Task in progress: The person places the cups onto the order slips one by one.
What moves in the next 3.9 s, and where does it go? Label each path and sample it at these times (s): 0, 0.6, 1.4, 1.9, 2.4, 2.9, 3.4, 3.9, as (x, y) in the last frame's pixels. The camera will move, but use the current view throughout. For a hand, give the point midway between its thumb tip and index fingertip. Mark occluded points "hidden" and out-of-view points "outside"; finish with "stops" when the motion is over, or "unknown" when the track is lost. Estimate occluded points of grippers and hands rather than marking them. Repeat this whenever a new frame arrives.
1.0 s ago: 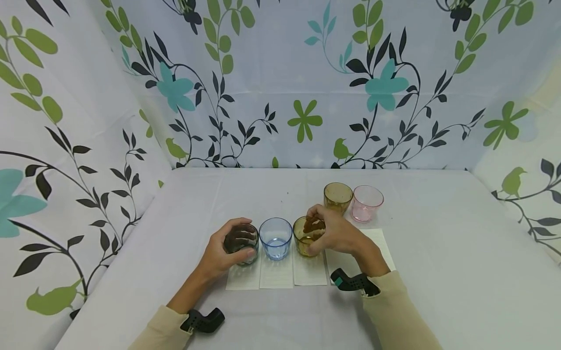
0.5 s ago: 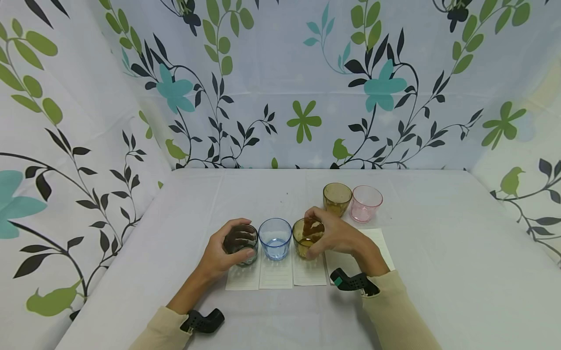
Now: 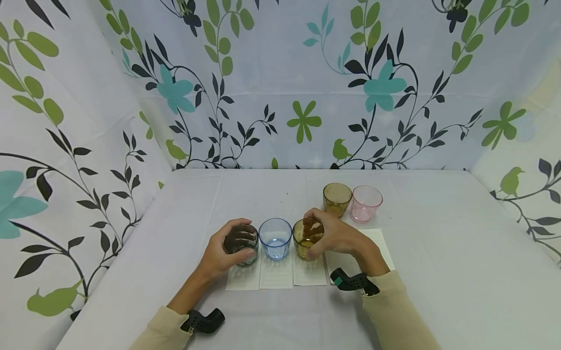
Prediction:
right hand: (300, 240) (298, 231) (315, 189) (322, 175) (322, 182) (324, 192) (325, 192) (318, 192)

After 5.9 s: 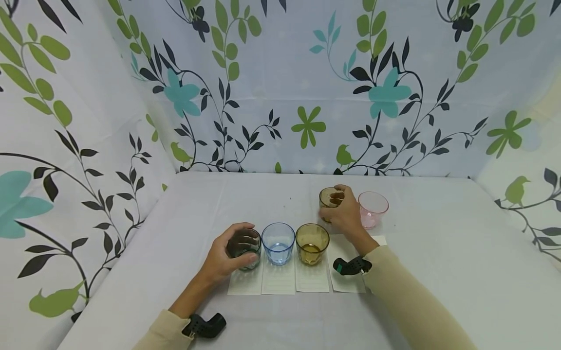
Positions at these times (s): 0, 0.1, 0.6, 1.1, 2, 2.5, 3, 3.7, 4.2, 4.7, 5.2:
amber glass cup: (332, 204) (332, 205) (332, 205) (332, 204) (344, 210) (346, 219) (345, 227) (344, 235) (345, 243) stops
right hand: (323, 198) (324, 199) (322, 201) (322, 199) (333, 205) (335, 214) (334, 224) (333, 233) (333, 239) (333, 242) (332, 246)

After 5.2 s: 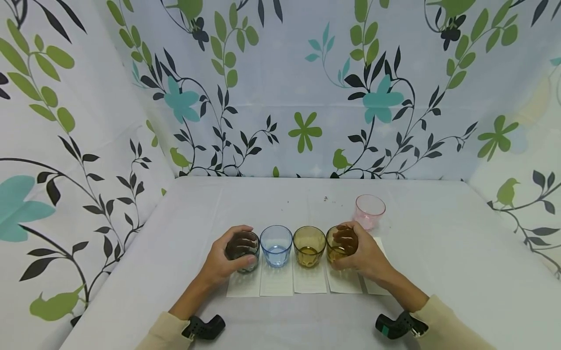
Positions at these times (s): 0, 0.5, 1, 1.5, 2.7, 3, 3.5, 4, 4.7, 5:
right hand: (329, 247) (329, 244) (331, 243) (332, 234) (342, 205) (345, 199) (350, 192) (353, 190) stops

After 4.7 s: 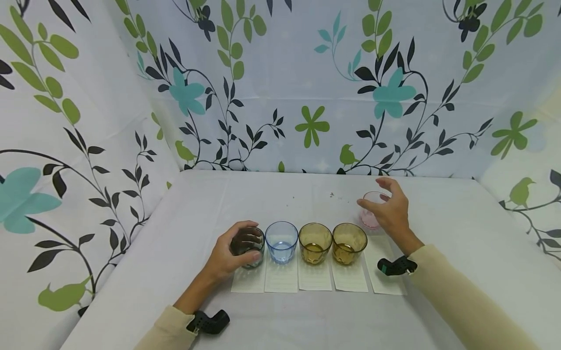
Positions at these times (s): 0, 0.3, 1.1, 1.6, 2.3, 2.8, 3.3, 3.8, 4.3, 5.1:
pink glass cup: (375, 209) (375, 209) (375, 209) (375, 209) (375, 209) (374, 210) (376, 210) (377, 208) (379, 210) (379, 222)
right hand: (362, 190) (364, 190) (364, 191) (362, 194) (363, 195) (362, 198) (364, 200) (366, 199) (367, 201) (367, 217)

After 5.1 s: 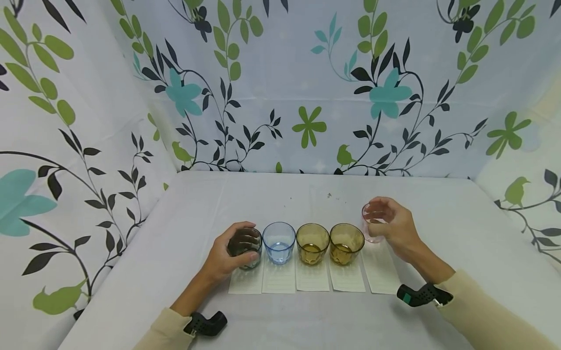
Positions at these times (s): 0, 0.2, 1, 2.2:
pink glass cup: (376, 222) (376, 226) (380, 239) (382, 245)
right hand: (364, 216) (364, 220) (366, 232) (370, 242)

